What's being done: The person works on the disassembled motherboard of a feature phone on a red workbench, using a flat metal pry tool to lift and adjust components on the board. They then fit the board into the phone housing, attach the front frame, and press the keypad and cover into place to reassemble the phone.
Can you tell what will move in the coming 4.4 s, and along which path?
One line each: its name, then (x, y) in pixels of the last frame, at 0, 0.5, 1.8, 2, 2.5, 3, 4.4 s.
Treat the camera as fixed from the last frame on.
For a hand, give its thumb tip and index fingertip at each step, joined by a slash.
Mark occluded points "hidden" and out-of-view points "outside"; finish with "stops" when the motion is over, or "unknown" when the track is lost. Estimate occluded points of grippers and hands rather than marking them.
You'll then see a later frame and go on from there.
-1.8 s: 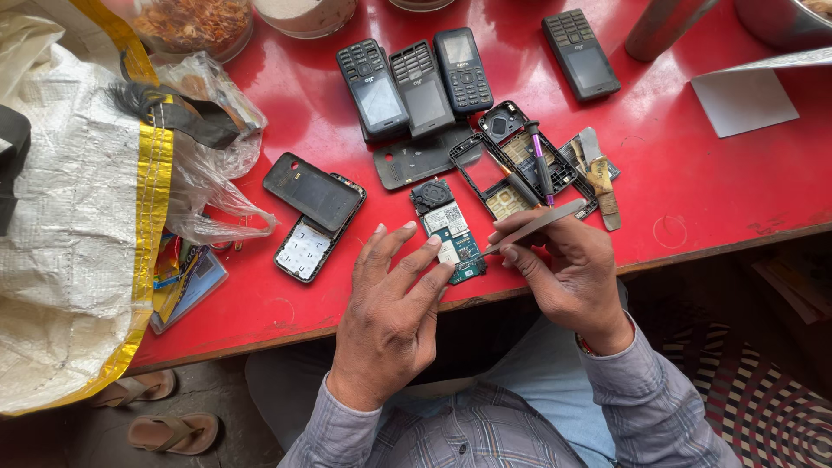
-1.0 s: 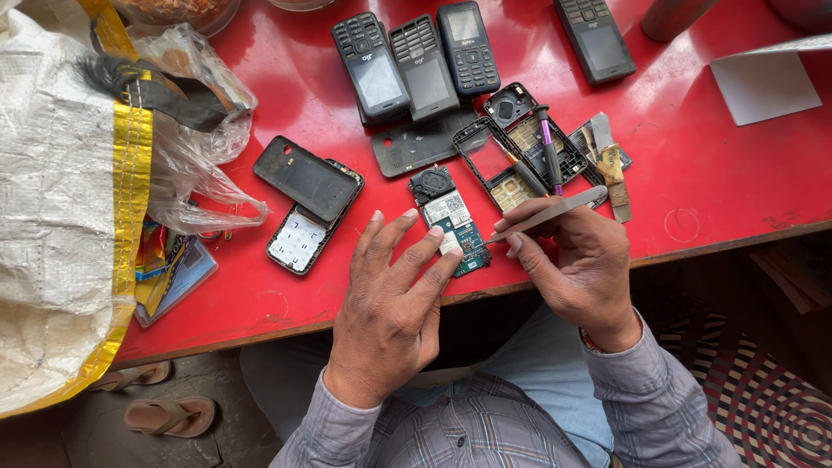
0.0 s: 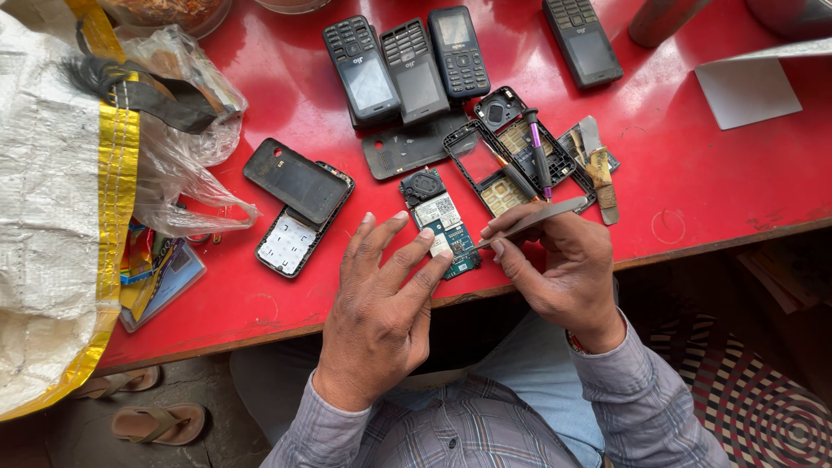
metal tweezers: (529, 222) (533, 218) (526, 222) (523, 226) (526, 227) (521, 232) (520, 243)
right hand: (498, 243)/(498, 226) (501, 237)/(501, 219) (495, 243)/(495, 223) (491, 245)/(489, 228) (494, 245)/(493, 227) (487, 251)/(487, 236) (484, 256)/(488, 244)

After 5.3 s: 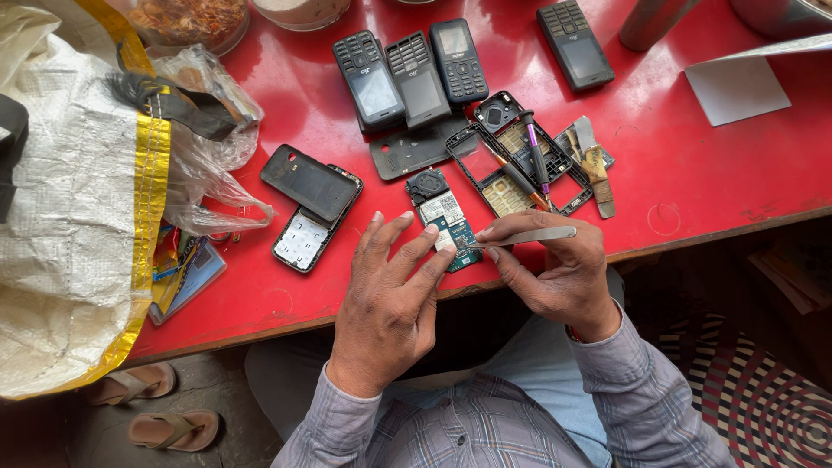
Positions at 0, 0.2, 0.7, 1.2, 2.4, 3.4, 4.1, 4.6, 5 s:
metal tweezers: (524, 237) (526, 234) (533, 227) stops
right hand: (490, 250)/(492, 236) (493, 249)/(495, 233) (500, 239)/(500, 228) stops

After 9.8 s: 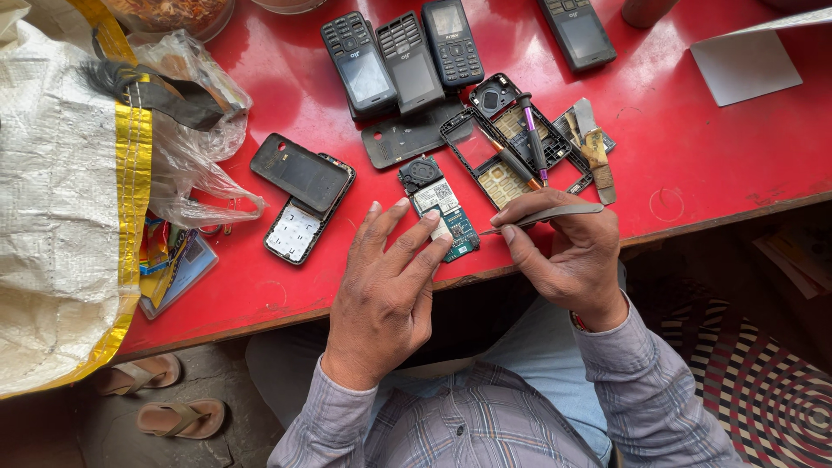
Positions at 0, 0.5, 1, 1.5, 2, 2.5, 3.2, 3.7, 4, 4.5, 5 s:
metal tweezers: (541, 216) (562, 194) (552, 195) (489, 234) (498, 246) (494, 243) (497, 253) (564, 236) (569, 239) (535, 256) (532, 252)
left hand: (426, 277)/(448, 234) (431, 266)/(432, 216) (422, 260)/(424, 219) (439, 263)/(436, 248) (437, 265)/(434, 260) (432, 269)/(434, 265) (433, 268)/(427, 263) (415, 261)/(442, 212) (417, 249)/(466, 200) (443, 243)/(448, 197) (445, 244)/(448, 197)
right hand: (508, 229)/(506, 214) (527, 204)/(533, 172) (518, 210)/(530, 158) (462, 254)/(460, 224) (457, 269)/(455, 243) (458, 268)/(451, 235) (454, 277)/(452, 254) (511, 241)/(523, 220) (517, 242)/(526, 223) (489, 257)/(495, 239) (484, 248)/(491, 233)

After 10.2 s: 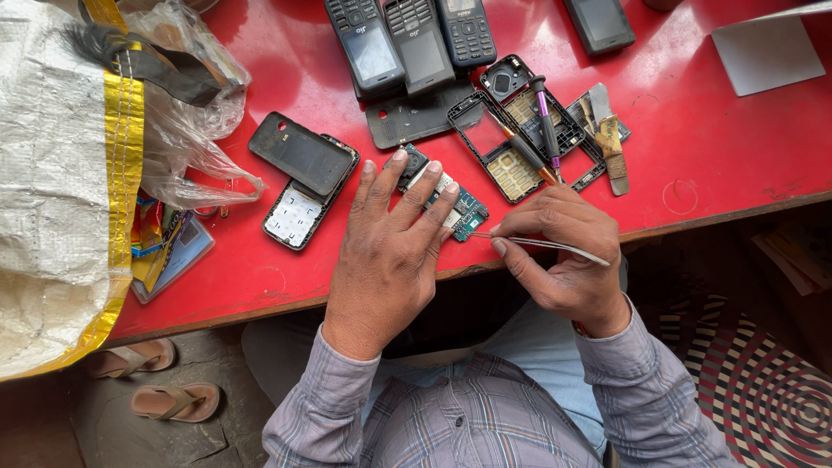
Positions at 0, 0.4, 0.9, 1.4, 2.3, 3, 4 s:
metal tweezers: (542, 243) (537, 249) (537, 250) (547, 247) (550, 246) (560, 242) (485, 217)
left hand: (446, 233)/(452, 184) (447, 234)/(453, 185) (446, 234)/(453, 186) (447, 234)/(453, 185) (427, 237)/(452, 188) (469, 246)/(442, 207) (459, 254)/(451, 222)
right hand: (498, 239)/(505, 231) (489, 246)/(498, 235) (490, 249)/(499, 236) (500, 243)/(507, 235) (507, 239)/(512, 232) (515, 234)/(520, 223) (449, 217)/(451, 199)

